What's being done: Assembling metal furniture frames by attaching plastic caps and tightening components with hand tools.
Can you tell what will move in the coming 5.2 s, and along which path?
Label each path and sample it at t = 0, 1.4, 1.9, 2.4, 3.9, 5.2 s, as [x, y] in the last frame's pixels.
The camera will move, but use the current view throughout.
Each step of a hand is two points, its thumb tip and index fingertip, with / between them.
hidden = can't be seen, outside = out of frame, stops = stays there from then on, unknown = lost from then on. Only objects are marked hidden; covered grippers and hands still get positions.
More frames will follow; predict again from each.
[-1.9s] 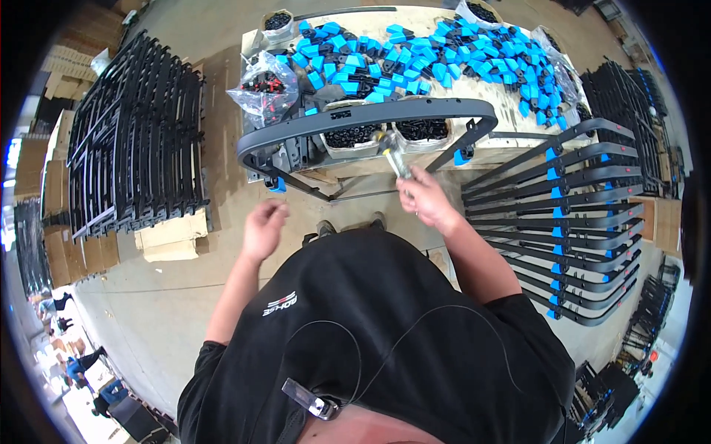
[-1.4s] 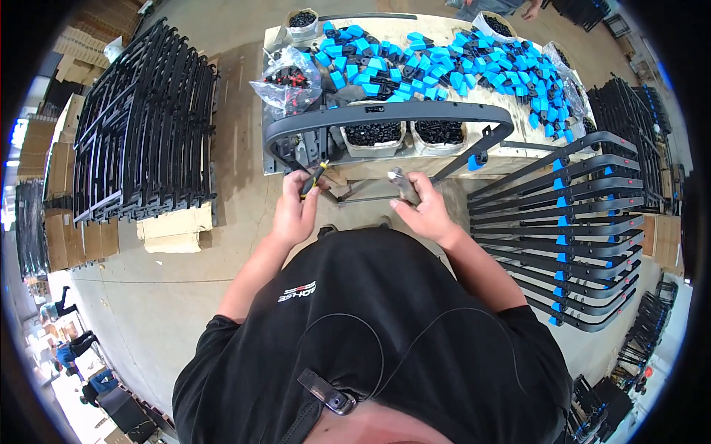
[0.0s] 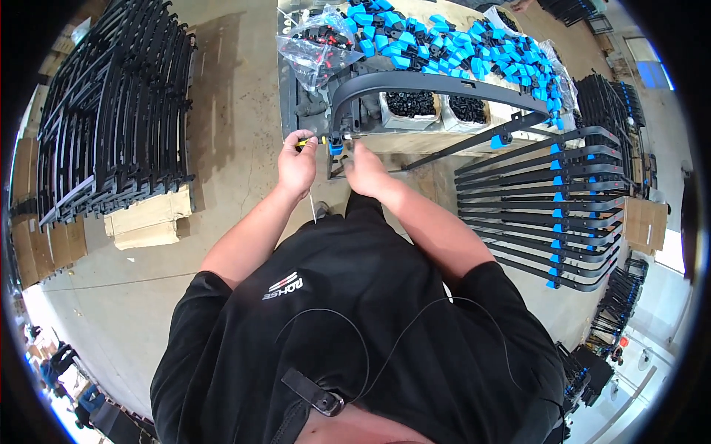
silver ratchet wrench: [350, 147] [345, 149] [341, 178] [341, 150] [338, 180] [353, 168]
left hand: [314, 141]/[312, 137] [316, 137]/[307, 140] [312, 139]/[304, 141] [315, 138]/[306, 140] [309, 140]/[300, 142] [317, 156]/[311, 159]
right hand: [350, 164]/[354, 154] [337, 165]/[341, 164] [330, 162]/[328, 171] [337, 165]/[341, 167] [329, 177]/[333, 182] [348, 166]/[349, 167]

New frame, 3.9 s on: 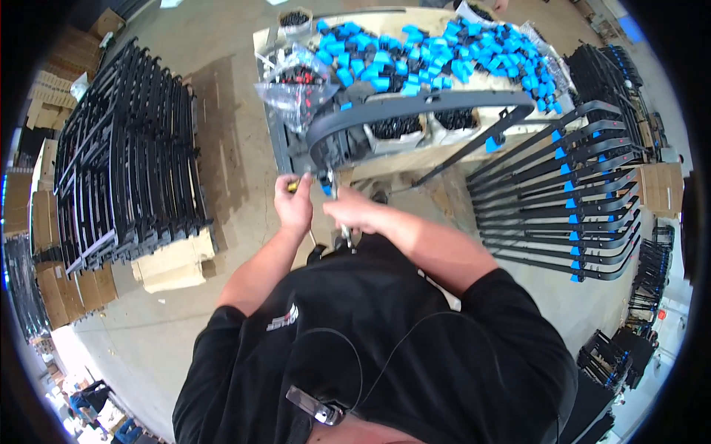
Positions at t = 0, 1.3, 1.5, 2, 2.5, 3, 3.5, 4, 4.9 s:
silver ratchet wrench: [339, 211] [352, 197] [392, 193] [445, 182] [498, 162] [477, 155] [487, 165] [495, 159] [484, 180]
yellow-black T-handle hex key: [297, 186] [298, 186] [296, 184] [289, 195] [509, 157] [506, 154] [501, 136] [496, 138] [501, 146]
left hand: [306, 177]/[298, 180] [316, 190]/[312, 194] [312, 183]/[308, 187] [296, 201]/[295, 200] [499, 175]/[488, 162] [488, 151]/[475, 147] [497, 158]/[486, 153] [501, 143]/[497, 146] [492, 172]/[481, 174]
right hand: [328, 209]/[335, 213] [346, 196]/[348, 197] [386, 187]/[387, 187] [441, 191]/[439, 184] [506, 153]/[488, 148] [507, 156]/[503, 149] [506, 132]/[499, 138] [503, 134]/[494, 136] [503, 130]/[499, 141]

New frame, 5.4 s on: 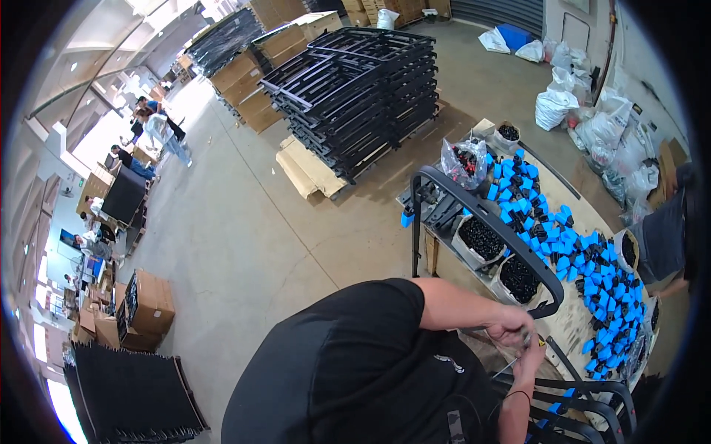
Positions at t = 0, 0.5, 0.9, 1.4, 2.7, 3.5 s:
silver ratchet wrench: [523, 336] [499, 329] [496, 344] hidden [502, 336] [493, 338]
left hand: [516, 347]/[512, 351] [500, 347]/[497, 344] [498, 347]/[494, 345] [539, 352]/[535, 356] [505, 346]/[502, 338] [497, 343]/[495, 327]
right hand: [537, 330]/[534, 335] [536, 329]/[534, 335] [537, 329]/[534, 337] [541, 325]/[538, 334] [538, 329]/[535, 339] [499, 348]/[498, 352]

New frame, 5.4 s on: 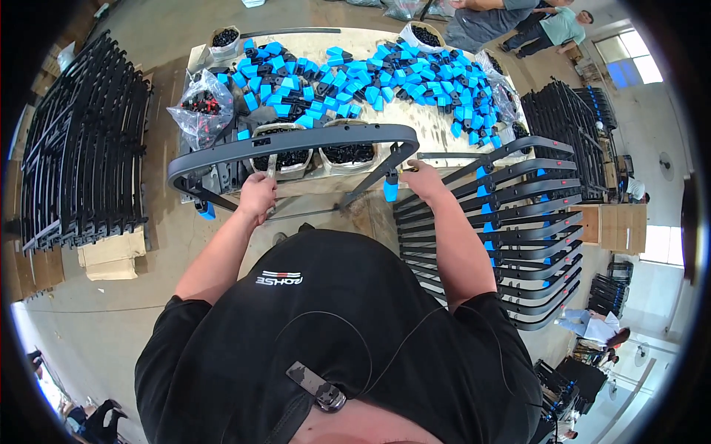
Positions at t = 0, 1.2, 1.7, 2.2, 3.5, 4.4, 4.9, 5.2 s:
silver ratchet wrench: [271, 181] [346, 193] [384, 204] [375, 204] [397, 204] [382, 200] [293, 173] [275, 175]
yellow-black T-handle hex key: [411, 168] [406, 171] [401, 170] [399, 170] [405, 170] [406, 172] [404, 170] [420, 223]
left hand: [276, 180]/[276, 181] [331, 198]/[334, 205] [373, 213]/[370, 216] [367, 221]/[361, 206] [396, 219]/[388, 222] [387, 215]/[373, 210] [301, 186]/[290, 176] [274, 193]/[253, 181]
right hand: [401, 178]/[409, 163] [397, 175]/[401, 164] [394, 175]/[398, 164] [393, 175]/[395, 164] [401, 182]/[404, 171] [397, 207]/[397, 208] [394, 178]/[402, 165] [398, 205]/[404, 204]

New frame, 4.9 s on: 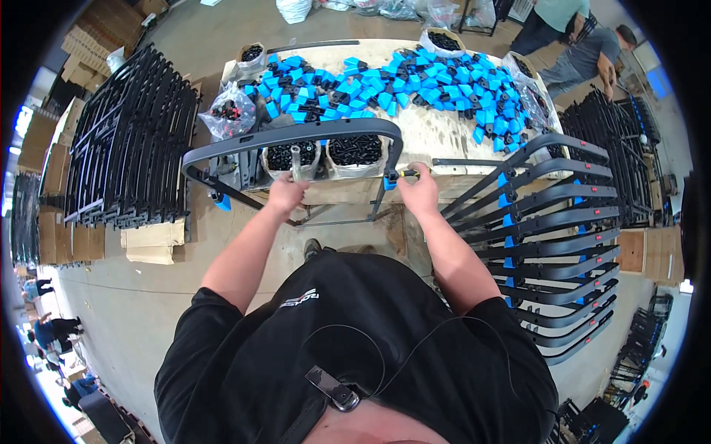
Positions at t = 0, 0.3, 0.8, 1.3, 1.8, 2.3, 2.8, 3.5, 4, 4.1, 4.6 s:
black U-shaped metal frame: [291, 133] [291, 133] [291, 133] [298, 144] [300, 147] [286, 146] [284, 149] [300, 153] [282, 147] stops
yellow-black T-handle hex key: [411, 173] [431, 231] [312, 165] stops
left hand: [307, 186]/[300, 176] [284, 191]/[269, 180] [235, 211]/[225, 207] [236, 192]/[227, 195] [235, 196]/[230, 196] [230, 200]/[225, 207] [235, 207]/[226, 203] [239, 201]/[236, 191] [241, 203]/[236, 196] [241, 204]/[234, 195] [206, 147]/[207, 141]
right hand: [401, 181]/[410, 168] [407, 210]/[417, 211] [306, 169]/[314, 164] [386, 194]/[404, 194] [389, 186]/[405, 192] [380, 184]/[389, 194] [383, 185]/[394, 194] [382, 184]/[394, 179] [387, 80]/[401, 64] [321, 37]/[330, 27] [286, 114]/[297, 114]

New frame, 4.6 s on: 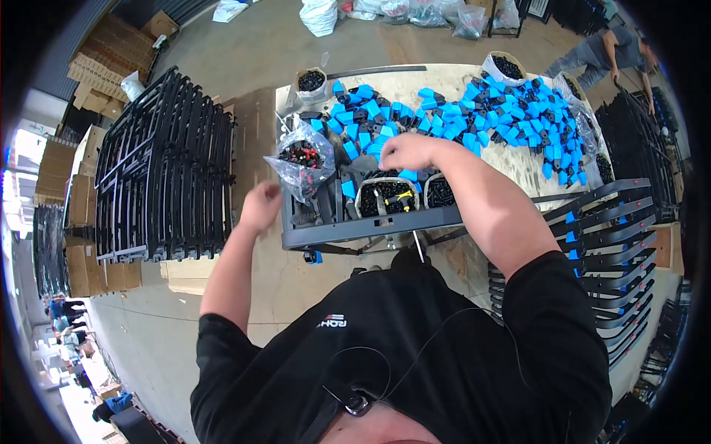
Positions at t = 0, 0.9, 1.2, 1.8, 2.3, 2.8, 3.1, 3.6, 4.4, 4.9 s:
red and black plastic clip: hidden hidden hidden [297, 151] [371, 184] [381, 216] [376, 221] [379, 217] [381, 219] [375, 225]
left hand: [282, 197]/[280, 189] [305, 155]/[296, 153] [311, 161]/[301, 154] [296, 160]/[287, 150] [370, 203]/[374, 177] [384, 223]/[383, 209] [378, 229]/[378, 214] [377, 227]/[379, 215] [373, 240]/[380, 206] [329, 243]/[318, 232]
right hand: [386, 167]/[393, 163] [373, 161]/[383, 158] [374, 163]/[383, 160] [377, 159]/[392, 161] [388, 154]/[395, 153] [383, 151]/[395, 153] [382, 149]/[395, 151] [385, 150]/[392, 150] [385, 146]/[398, 150] [398, 156]/[407, 154]

